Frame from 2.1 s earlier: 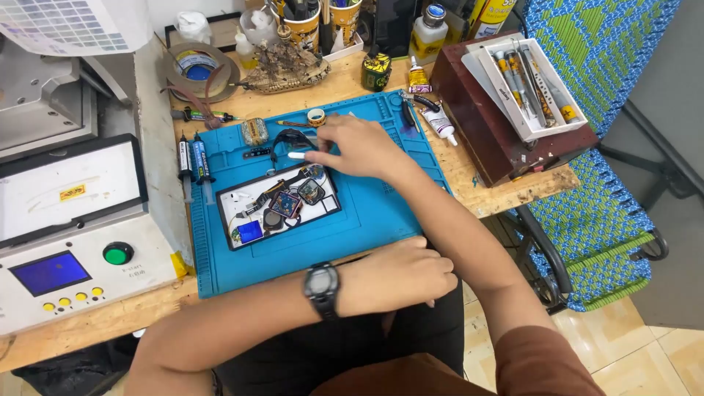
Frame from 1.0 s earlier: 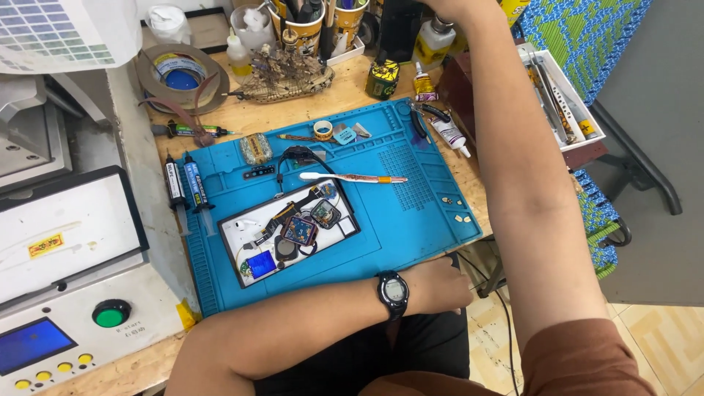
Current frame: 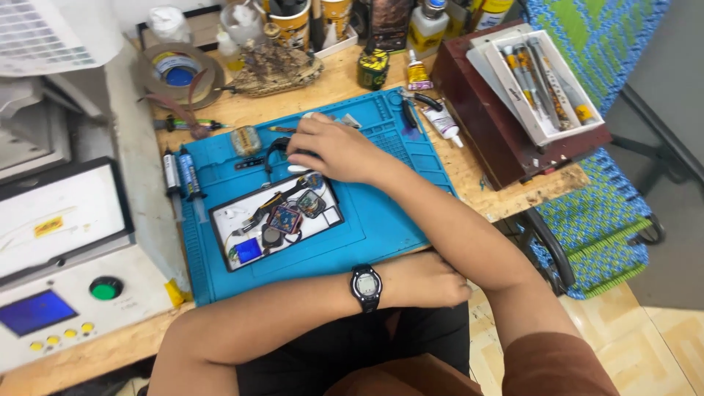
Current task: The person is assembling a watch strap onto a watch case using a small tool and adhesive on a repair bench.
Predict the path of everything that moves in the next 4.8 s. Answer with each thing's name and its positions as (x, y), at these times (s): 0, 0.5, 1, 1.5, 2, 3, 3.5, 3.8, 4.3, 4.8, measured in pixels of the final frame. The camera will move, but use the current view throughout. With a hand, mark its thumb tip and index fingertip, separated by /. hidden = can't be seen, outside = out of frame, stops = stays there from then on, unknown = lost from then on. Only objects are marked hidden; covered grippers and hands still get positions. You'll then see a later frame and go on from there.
white and orange toothbrush: (330, 168) (333, 172) (327, 150) (323, 156) (321, 155) (322, 153) (308, 153) (302, 152) (300, 155) (326, 138)
left hand: (461, 291)/(456, 290) (258, 137)/(262, 131) (282, 148)/(276, 129) (290, 141)/(286, 132) (292, 142)/(286, 139) (288, 142)/(282, 138) (277, 141)/(275, 151) (274, 144)/(288, 159) (274, 142)/(294, 167) (246, 136)/(253, 137)
right hand: (290, 159)/(294, 154) (296, 159)/(299, 152) (296, 133)/(308, 150) (293, 137)/(299, 155) (296, 146)/(296, 158) (295, 144)/(281, 150) (289, 143)/(275, 142) (290, 145)/(274, 145) (292, 150)/(271, 145) (303, 126)/(300, 132)

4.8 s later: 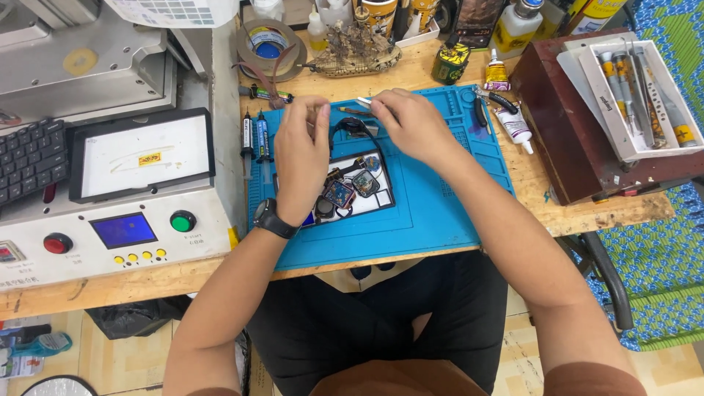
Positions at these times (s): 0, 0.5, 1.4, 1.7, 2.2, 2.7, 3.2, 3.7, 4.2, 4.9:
white and orange toothbrush: (394, 117) (401, 111) (407, 108) (409, 113) (403, 120) (410, 111) (405, 112) stops
round watch with black strap: (352, 126) (360, 110) (350, 112) (348, 112) (352, 118) (347, 114) (351, 112) (346, 109) stops
left hand: (322, 103)/(327, 106) (352, 122)/(349, 99) (363, 129)/(351, 91) (362, 125)/(346, 89) (362, 134)/(348, 83) (356, 128)/(342, 82) (363, 128)/(349, 94) (360, 125)/(341, 90) stops
right hand: (373, 104)/(368, 111) (375, 107)/(386, 114) (382, 94)/(369, 69) (377, 104)/(366, 74) (364, 118)/(357, 80) (375, 99)/(373, 58) (378, 100)/(366, 68) (377, 100)/(367, 69) (373, 104)/(364, 70) (370, 114)/(360, 81)

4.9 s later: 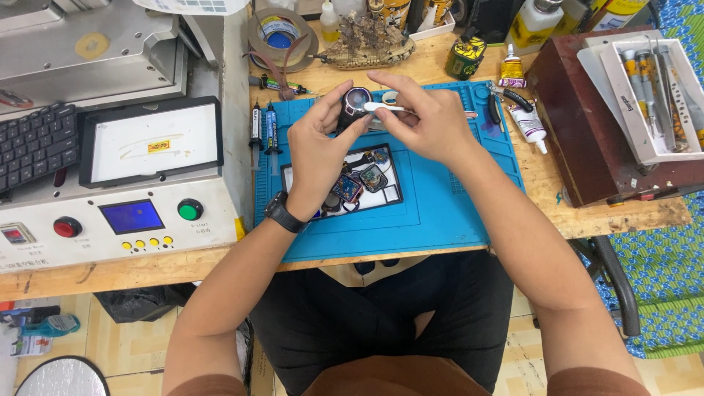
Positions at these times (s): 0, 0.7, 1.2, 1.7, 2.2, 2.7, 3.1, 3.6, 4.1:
round watch with black strap: (356, 101) (368, 105) (371, 108) (362, 101) (361, 101) (361, 102) (370, 105) (376, 115) (375, 117)
left hand: (368, 120)/(350, 81) (381, 123)/(364, 79) (383, 125)/(369, 79) (365, 112)/(359, 84) (368, 114)/(356, 87) (370, 115)/(356, 87) (378, 123)/(362, 89) (386, 131)/(369, 80) (384, 134)/(368, 76)
right hand: (382, 108)/(374, 74) (391, 91)/(377, 72) (390, 90)/(376, 81) (394, 98)/(375, 86) (387, 101)/(372, 81) (391, 98)/(380, 77) (391, 96)/(378, 76) (387, 101)/(371, 87) (381, 104)/(367, 86)

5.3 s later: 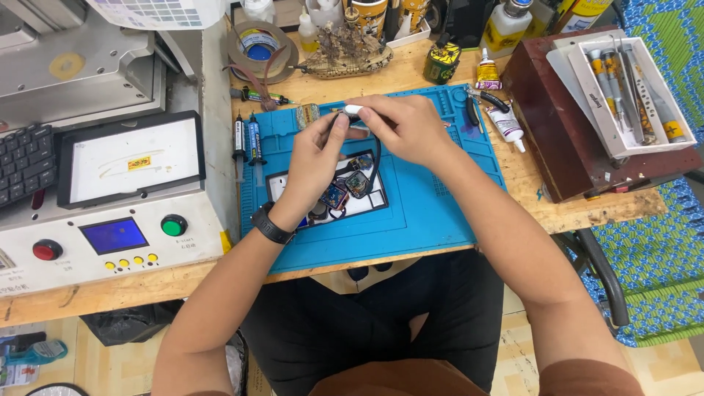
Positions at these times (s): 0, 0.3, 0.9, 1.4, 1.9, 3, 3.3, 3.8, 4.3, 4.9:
white and orange toothbrush: (396, 117) (394, 115) (395, 122) (399, 114) (390, 116) (406, 98) (405, 117) (400, 120) (408, 113) (407, 112)
round watch with black strap: (342, 118) (339, 115) (336, 124) (338, 124) (355, 124) (363, 152) (350, 143) stops
left hand: (346, 114)/(351, 107) (325, 111)/(340, 117) (322, 114)/(340, 120) (324, 119)/(344, 135) (353, 128)/(363, 131) (385, 172)/(379, 111) (374, 157)/(358, 102) (375, 160)/(357, 101) (371, 160)/(355, 102) (372, 162)/(349, 98)
right hand: (364, 107)/(349, 100) (363, 108)/(349, 94) (352, 122)/(363, 133) (359, 109)/(372, 123) (358, 103)/(365, 114) (393, 67)/(378, 105) (368, 113)/(396, 128) (354, 122)/(376, 129) (360, 113)/(381, 119) (361, 111)/(380, 118)

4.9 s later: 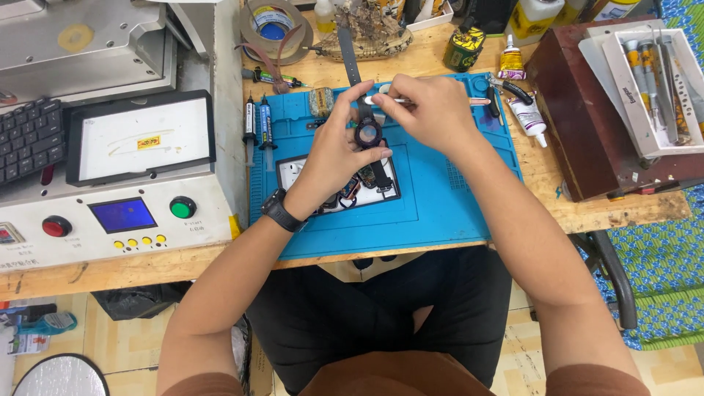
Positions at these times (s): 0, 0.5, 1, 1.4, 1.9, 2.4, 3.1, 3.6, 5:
right hand: (378, 98)/(398, 106) (375, 108)/(396, 114) (374, 101)/(395, 112) (370, 111)/(393, 121) (370, 111)/(394, 120) (373, 100)/(392, 114) (371, 107)/(390, 119) (372, 113)/(392, 122) (373, 115)/(393, 122)

